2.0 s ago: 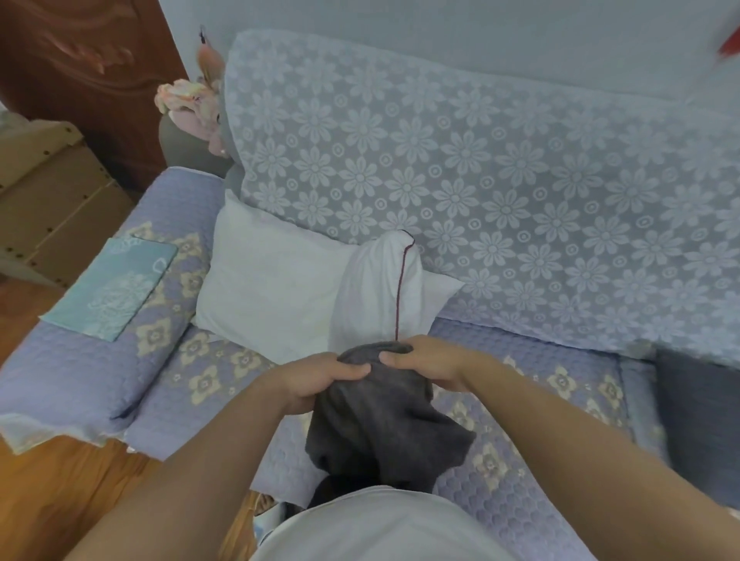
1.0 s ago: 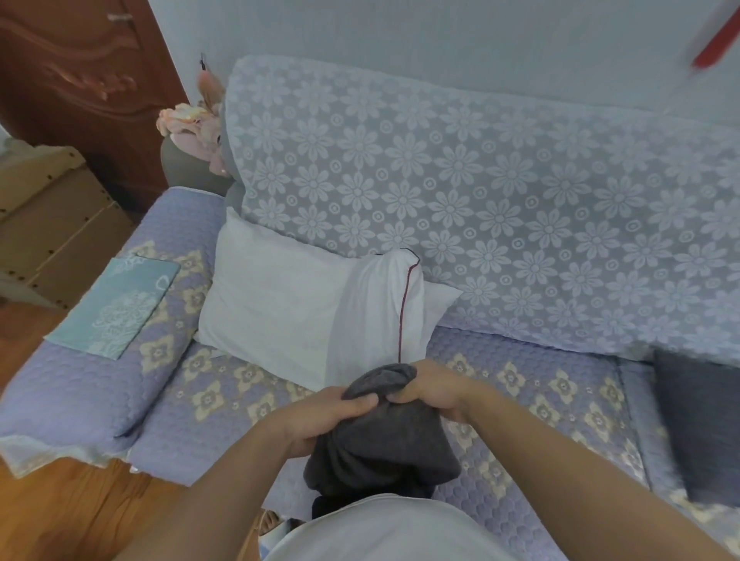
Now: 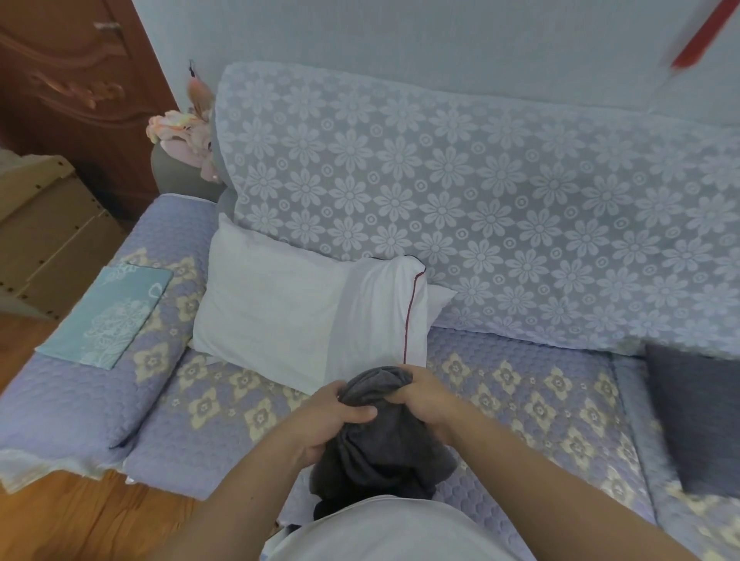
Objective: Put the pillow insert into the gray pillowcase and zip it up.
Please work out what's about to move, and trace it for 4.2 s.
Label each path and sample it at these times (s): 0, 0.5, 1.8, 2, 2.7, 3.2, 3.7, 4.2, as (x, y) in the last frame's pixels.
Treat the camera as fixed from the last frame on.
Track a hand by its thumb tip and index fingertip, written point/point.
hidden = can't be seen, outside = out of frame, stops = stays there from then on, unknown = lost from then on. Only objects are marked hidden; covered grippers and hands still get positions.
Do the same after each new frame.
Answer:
dark gray zippered pillowcase: (382, 445) (382, 443) (363, 452) (364, 455) (358, 450) (362, 451) (363, 446) (366, 417)
white pillow insert with red piping: (379, 322) (373, 327) (328, 333) (338, 337) (359, 342) (332, 337) (334, 343) (332, 306)
left hand: (378, 413)/(373, 397) (332, 420)/(338, 401) (333, 409)/(339, 375) (346, 410)/(348, 396) (336, 420)/(342, 395) (361, 412)/(354, 400) (357, 403)/(362, 399) (334, 355)/(337, 348)
right hand: (384, 399)/(375, 383) (414, 371)/(388, 350) (358, 411)/(334, 387) (348, 393)/(348, 408) (368, 445)/(360, 404) (394, 380)/(403, 369) (371, 434)/(393, 423) (416, 451)/(418, 466)

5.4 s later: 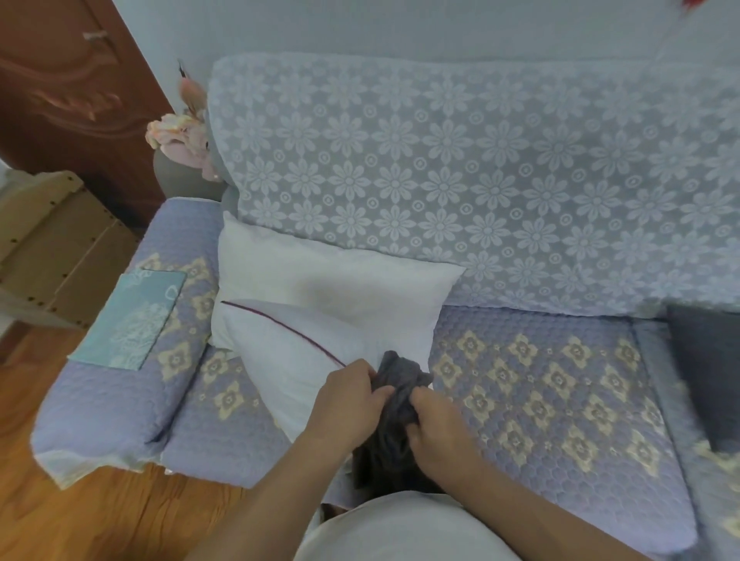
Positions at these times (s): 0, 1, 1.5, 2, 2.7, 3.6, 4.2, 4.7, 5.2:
dark gray zippered pillowcase: (391, 430) (414, 357) (426, 348) (445, 384) (484, 370) (540, 387) (521, 408) (510, 416) (582, 473)
white pillow insert with red piping: (303, 364) (345, 387) (350, 374) (368, 414) (398, 416) (459, 289) (430, 360) (418, 392) (493, 445)
left hand: (392, 381)/(379, 381) (306, 300)/(306, 326) (329, 303)/(347, 310) (355, 333)/(380, 350) (410, 324)/(409, 331) (466, 352)/(449, 333) (451, 436)/(422, 449) (428, 350)/(431, 330) (498, 402)/(508, 401)
right hand: (411, 414)/(403, 412) (515, 368)/(510, 368) (489, 316)/(507, 319) (518, 356)/(520, 356) (601, 345)/(587, 327) (656, 415)/(650, 387) (679, 377)/(661, 365) (653, 398)/(654, 390) (545, 377)/(570, 373)

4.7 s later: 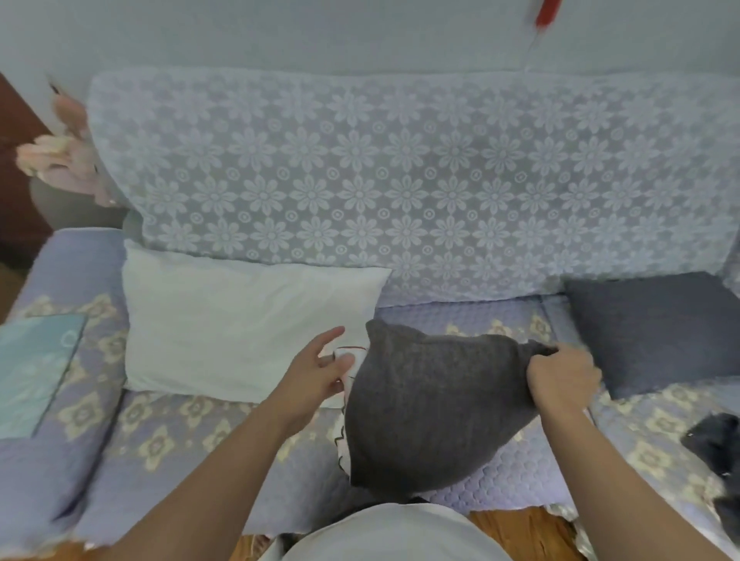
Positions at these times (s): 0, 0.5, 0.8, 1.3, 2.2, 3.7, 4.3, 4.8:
dark gray zippered pillowcase: (434, 405) (495, 445) (505, 460) (494, 431) (429, 355) (409, 333) (429, 402) (429, 429)
white pillow insert with red piping: (347, 399) (418, 436) (436, 453) (436, 423) (413, 411) (351, 399) (388, 405) (400, 427)
left hand: (351, 356)/(352, 336) (419, 395)/(427, 392) (445, 411)/(453, 408) (444, 364)/(449, 363) (468, 409)/(473, 406) (417, 347)/(417, 331) (367, 338)/(367, 338) (408, 326)/(422, 332)
right hand: (547, 365)/(549, 357) (456, 363)/(477, 356) (474, 413)/(464, 346) (482, 361)/(473, 329) (478, 371)/(481, 339) (401, 324)/(394, 318) (476, 313)/(475, 307) (475, 364)/(471, 335)

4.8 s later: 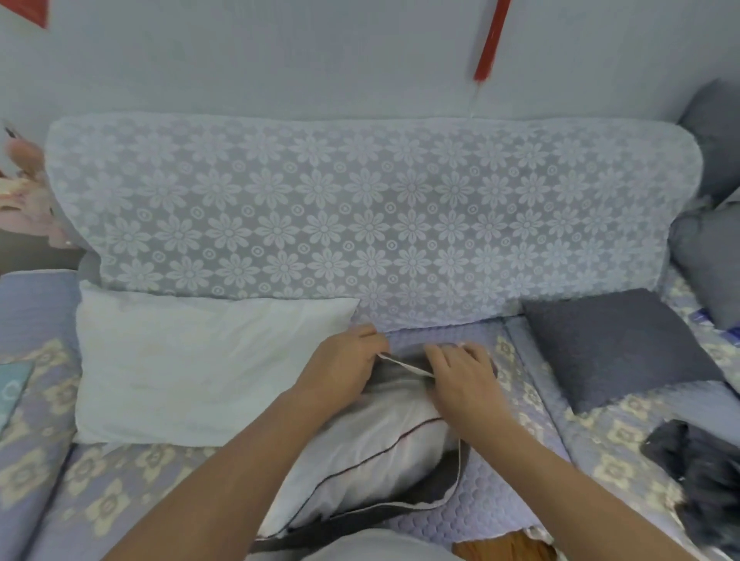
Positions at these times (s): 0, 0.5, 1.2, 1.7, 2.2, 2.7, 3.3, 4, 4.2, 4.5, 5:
dark gray zippered pillowcase: (393, 457) (357, 481) (343, 502) (311, 471) (283, 474) (319, 476) (312, 481) (306, 484) (307, 480) (312, 477) (289, 482)
white pillow insert with red piping: (364, 457) (327, 485) (339, 468) (288, 467) (252, 512) (242, 402) (216, 426) (203, 441) (203, 438) (211, 429) (219, 465)
left hand: (368, 355)/(382, 359) (256, 461)/(260, 458) (205, 461)/(208, 462) (374, 455)/(380, 430) (375, 484)/(371, 432) (310, 421)/(331, 402) (345, 393)/(348, 397) (312, 408)/(319, 414) (306, 406)/(312, 410) (321, 413)/(329, 418) (344, 450)/(346, 444)
right hand: (435, 388)/(430, 360) (407, 398)/(402, 409) (465, 430)/(461, 433) (424, 405)/(428, 428) (395, 403)/(395, 403) (361, 406)/(356, 406) (356, 411)/(353, 405) (350, 416)/(346, 424) (362, 411)/(358, 416) (371, 407)/(370, 411) (352, 432)/(361, 432)

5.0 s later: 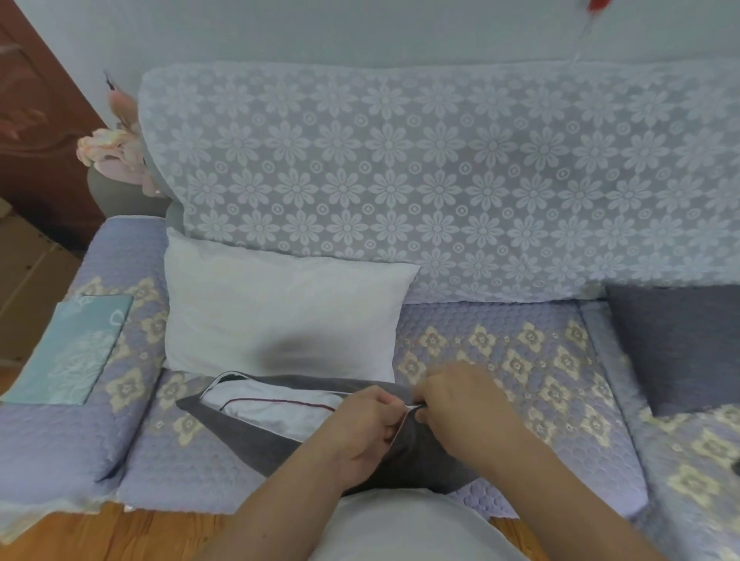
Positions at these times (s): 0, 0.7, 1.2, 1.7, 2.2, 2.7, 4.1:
dark gray zippered pillowcase: (347, 437) (366, 443) (370, 438) (374, 442) (371, 440) (380, 444) (364, 437)
white pillow insert with red piping: (283, 411) (275, 406) (271, 392) (288, 418) (284, 429) (299, 433) (287, 438)
left hand: (402, 416)/(405, 411) (358, 403)/(363, 416) (334, 397)/(337, 405) (371, 428)/(372, 431) (368, 431)/(378, 416) (381, 421)/(387, 413) (384, 443)/(376, 423)
right hand: (412, 401)/(420, 402) (448, 406)/(447, 416) (470, 400)/(469, 406) (387, 445)/(383, 422) (375, 416)/(377, 419) (414, 415)/(421, 422) (401, 410)/(406, 409)

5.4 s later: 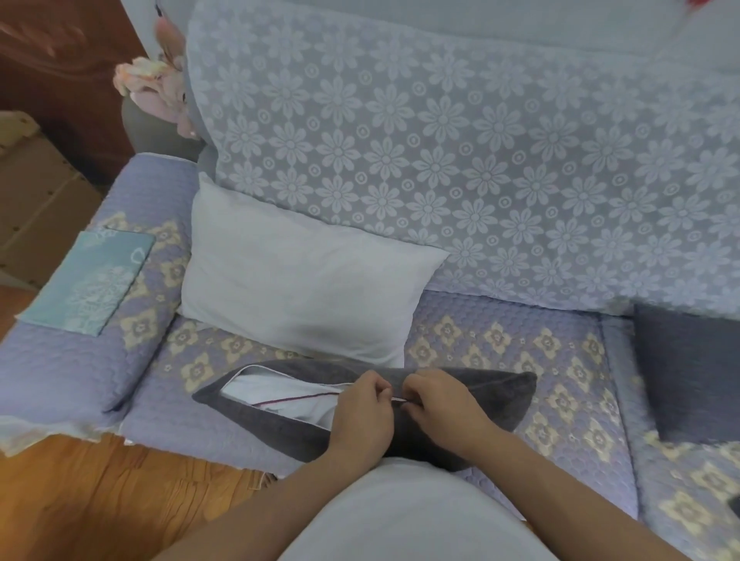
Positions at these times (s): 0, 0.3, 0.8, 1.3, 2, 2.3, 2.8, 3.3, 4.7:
dark gray zippered pillowcase: (370, 416) (376, 420) (382, 420) (390, 421) (390, 430) (399, 424) (410, 413) (410, 414) (422, 439)
white pillow insert with red piping: (287, 398) (288, 400) (281, 405) (295, 397) (295, 405) (289, 385) (292, 368) (295, 396) (320, 400)
left hand: (384, 386)/(388, 392) (389, 393)/(387, 399) (374, 385)/(375, 393) (396, 405)/(401, 421) (387, 408)/(383, 415) (352, 391)/(351, 397) (344, 375)/(344, 381) (348, 395)/(349, 405) (371, 428)/(383, 414)
right hand: (405, 403)/(410, 403) (405, 402)/(418, 405) (413, 406)/(413, 407) (411, 413)/(410, 406) (408, 437)/(418, 433) (426, 420)/(437, 423) (452, 401)/(461, 407) (445, 399)/(450, 405) (389, 415)/(384, 410)

